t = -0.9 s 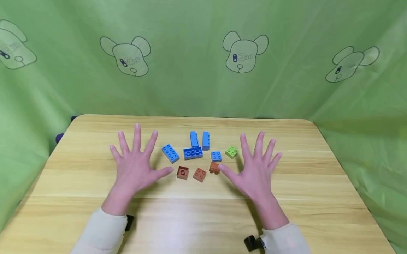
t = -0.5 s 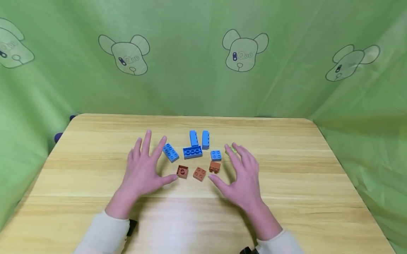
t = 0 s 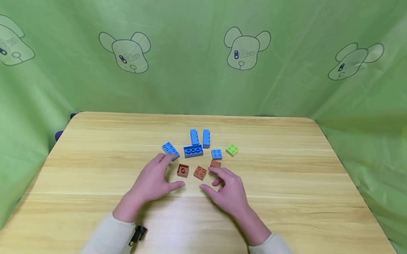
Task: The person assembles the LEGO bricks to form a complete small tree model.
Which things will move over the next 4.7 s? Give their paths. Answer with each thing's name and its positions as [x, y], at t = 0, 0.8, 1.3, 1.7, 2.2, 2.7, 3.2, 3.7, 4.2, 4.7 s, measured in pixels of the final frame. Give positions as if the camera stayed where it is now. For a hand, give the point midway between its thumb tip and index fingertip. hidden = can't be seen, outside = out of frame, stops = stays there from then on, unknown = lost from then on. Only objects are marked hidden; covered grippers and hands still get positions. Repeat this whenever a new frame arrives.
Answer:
brown square brick: [183, 170] [182, 170] [180, 169] [184, 169] [190, 167] [192, 167] stops
left hand: [191, 168] [193, 170] [192, 170] [197, 170] [202, 168] stops
right hand: [214, 177] [210, 172] [209, 171] [208, 170] [206, 169] [206, 168] [205, 168] [206, 169] [209, 173] [223, 167]

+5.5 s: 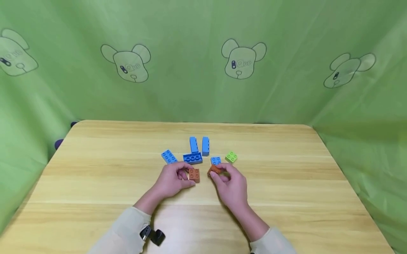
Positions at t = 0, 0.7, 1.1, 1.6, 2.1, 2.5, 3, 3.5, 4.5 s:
brown square brick: [215, 171] [209, 172] [199, 171] [196, 171] stops
long blue brick: [169, 157] [169, 157] [169, 157] [169, 157] [169, 157] [169, 157] [169, 159] [169, 161] [176, 165]
left hand: [205, 176] [205, 176] [204, 176] [204, 175] [204, 175] [201, 173] [176, 155] [181, 160] [191, 165]
right hand: [222, 169] [217, 171] [208, 170] [205, 170] [203, 171] [204, 169] stops

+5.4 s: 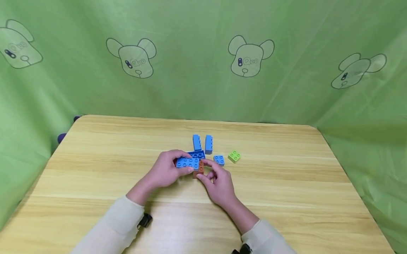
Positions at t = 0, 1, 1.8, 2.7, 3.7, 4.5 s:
long blue brick: [209, 144] [209, 144] [207, 143] [213, 156] [212, 163] [212, 163]
small blue square brick: [219, 160] [222, 153] [226, 146] stops
right hand: [208, 166] [222, 158] [219, 144] [227, 156] [219, 161] [222, 163]

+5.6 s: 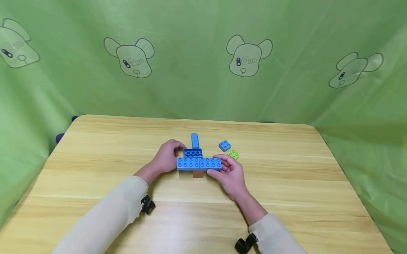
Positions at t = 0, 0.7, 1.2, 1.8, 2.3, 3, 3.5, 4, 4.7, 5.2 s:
long blue brick: [193, 153] [174, 145] [188, 151] [194, 159] stops
small blue square brick: [225, 145] [225, 145] [225, 145] [225, 145] [225, 145] [225, 145] [225, 145] [225, 145] [220, 146] [212, 158]
left hand: [193, 153] [189, 142] [200, 151] [207, 160] stops
right hand: [221, 163] [220, 163] [220, 163] [220, 162] [220, 163] [221, 164] [238, 149] [235, 145] [230, 147] [222, 158]

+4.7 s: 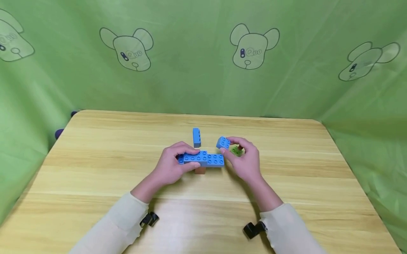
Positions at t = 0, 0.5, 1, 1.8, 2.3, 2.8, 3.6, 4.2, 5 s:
long blue brick: [196, 138] [196, 138] [196, 138] [196, 138] [196, 138] [197, 138] [184, 136] [183, 139] [202, 152]
small blue square brick: [223, 143] [215, 155] stops
left hand: [210, 158] [210, 158] [210, 158] [210, 157] [198, 137] [207, 135] [195, 139] [192, 139] [211, 151]
right hand: [233, 144] [225, 156] [221, 158] stops

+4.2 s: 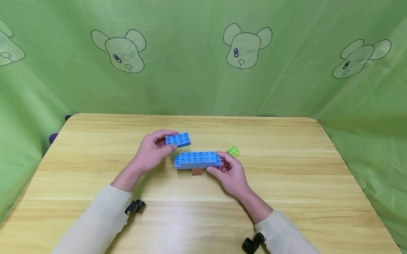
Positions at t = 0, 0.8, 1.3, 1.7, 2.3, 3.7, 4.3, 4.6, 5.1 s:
long blue brick: [178, 140] [197, 152] [198, 153] [197, 154] [196, 153] [197, 154] [193, 156] stops
lime green square brick: [233, 151] [233, 151] [233, 151] [233, 151] [233, 151] [227, 146] [203, 148] [199, 149] [198, 151]
left hand: [187, 140] [207, 151] [209, 153] [209, 154] [207, 155] stops
right hand: [219, 161] [219, 160] [220, 161] [219, 160] [219, 160] [233, 146] [213, 149] [206, 150] [206, 152]

